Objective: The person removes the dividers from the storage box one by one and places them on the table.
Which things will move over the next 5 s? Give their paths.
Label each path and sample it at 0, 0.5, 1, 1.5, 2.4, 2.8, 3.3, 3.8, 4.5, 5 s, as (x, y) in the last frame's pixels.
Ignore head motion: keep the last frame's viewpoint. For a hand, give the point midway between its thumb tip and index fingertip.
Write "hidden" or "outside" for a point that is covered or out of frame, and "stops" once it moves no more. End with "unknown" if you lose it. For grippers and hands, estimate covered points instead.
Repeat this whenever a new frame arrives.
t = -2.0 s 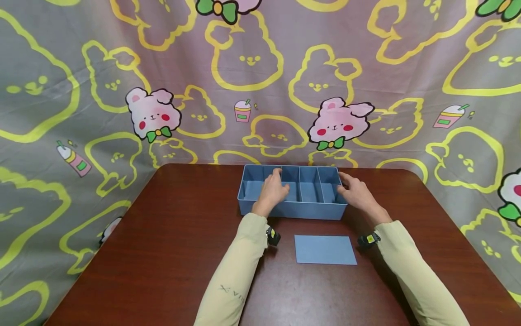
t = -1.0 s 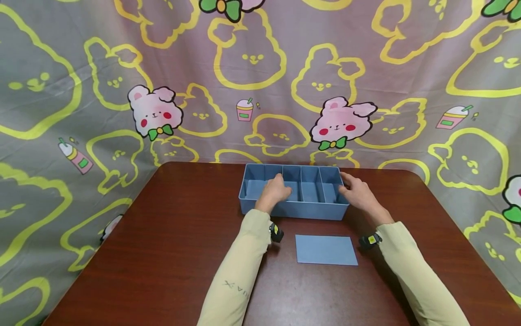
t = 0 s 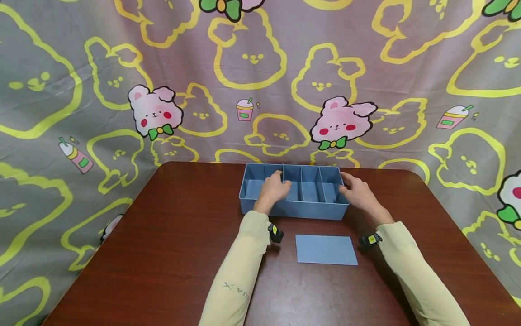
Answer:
blue plastic divider: (282, 181) (282, 180) (282, 178) (282, 175) (281, 170) (281, 171) (279, 178) (277, 182) (272, 190) (273, 196)
left hand: (285, 175) (283, 175) (284, 183) (283, 181) (283, 171) (282, 170) (276, 171) (274, 175) (267, 181) (271, 191)

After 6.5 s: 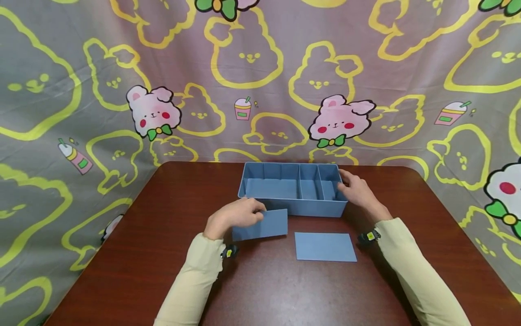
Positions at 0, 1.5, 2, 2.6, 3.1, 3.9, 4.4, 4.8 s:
blue plastic divider: (260, 225) (260, 239) stops
left hand: (260, 219) (267, 228) (274, 215) (285, 202) (292, 190) (296, 175) stops

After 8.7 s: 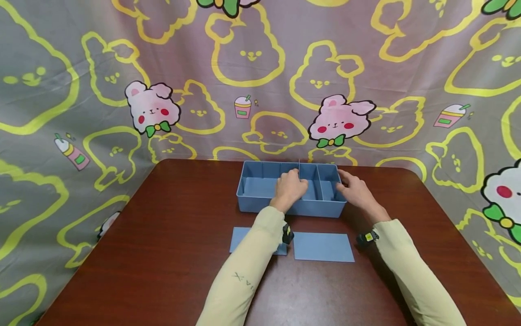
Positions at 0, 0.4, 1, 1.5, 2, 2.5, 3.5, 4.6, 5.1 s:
blue plastic divider: (299, 178) (299, 177) (299, 175) (299, 173) (299, 171) (299, 167) (292, 165) (284, 173) (274, 176)
left hand: (301, 174) (301, 172) (301, 169) (301, 169) (302, 171) (300, 160) (285, 158) (276, 164) (266, 171)

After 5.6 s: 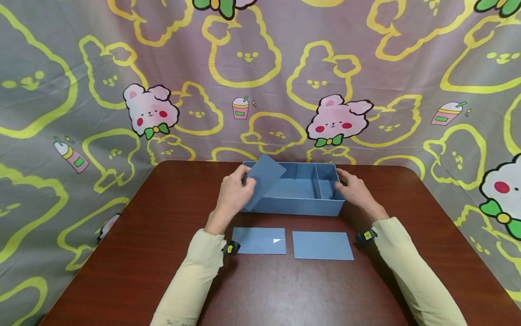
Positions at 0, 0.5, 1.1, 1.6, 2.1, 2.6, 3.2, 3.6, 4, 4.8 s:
blue plastic divider: (260, 182) (252, 189) (239, 198) (229, 202) (218, 208) (207, 218) (197, 232) stops
left hand: (251, 178) (242, 182) (232, 190) (224, 195) (217, 199) (208, 210) (202, 227) (204, 229) (208, 230) (210, 223)

